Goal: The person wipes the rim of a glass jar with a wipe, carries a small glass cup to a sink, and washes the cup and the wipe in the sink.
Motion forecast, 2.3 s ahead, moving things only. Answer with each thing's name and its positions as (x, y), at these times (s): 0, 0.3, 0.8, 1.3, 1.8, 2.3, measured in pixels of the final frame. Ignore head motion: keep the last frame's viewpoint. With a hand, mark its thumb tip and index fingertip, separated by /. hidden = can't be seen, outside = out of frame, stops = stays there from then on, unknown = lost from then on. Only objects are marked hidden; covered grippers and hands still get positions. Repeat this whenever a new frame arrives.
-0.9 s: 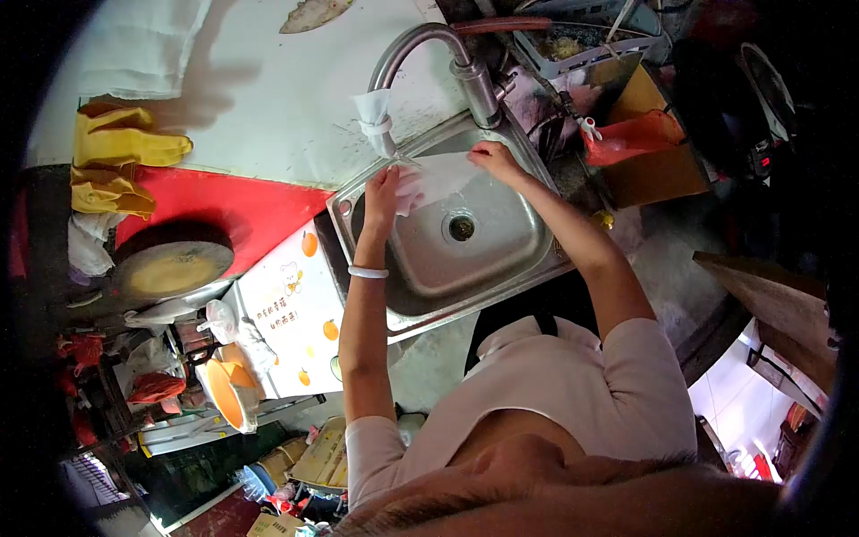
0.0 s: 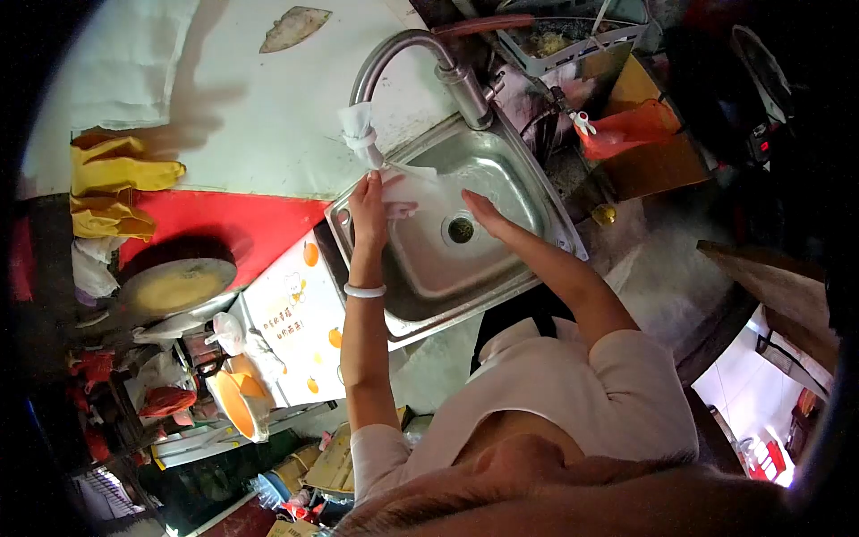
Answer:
white wipe: (407, 187) (400, 195) (421, 181) (442, 189) (430, 165) (407, 189)
left hand: (374, 171)/(389, 174) (353, 184)/(372, 180) (371, 170)/(389, 166) (413, 168)/(423, 174) (447, 185)/(445, 171) (431, 198)/(430, 189)
right hand: (462, 192)/(459, 192) (441, 188)/(438, 179) (456, 175)/(452, 167) (489, 179)/(492, 173) (436, 154)/(417, 167) (412, 174)/(409, 183)

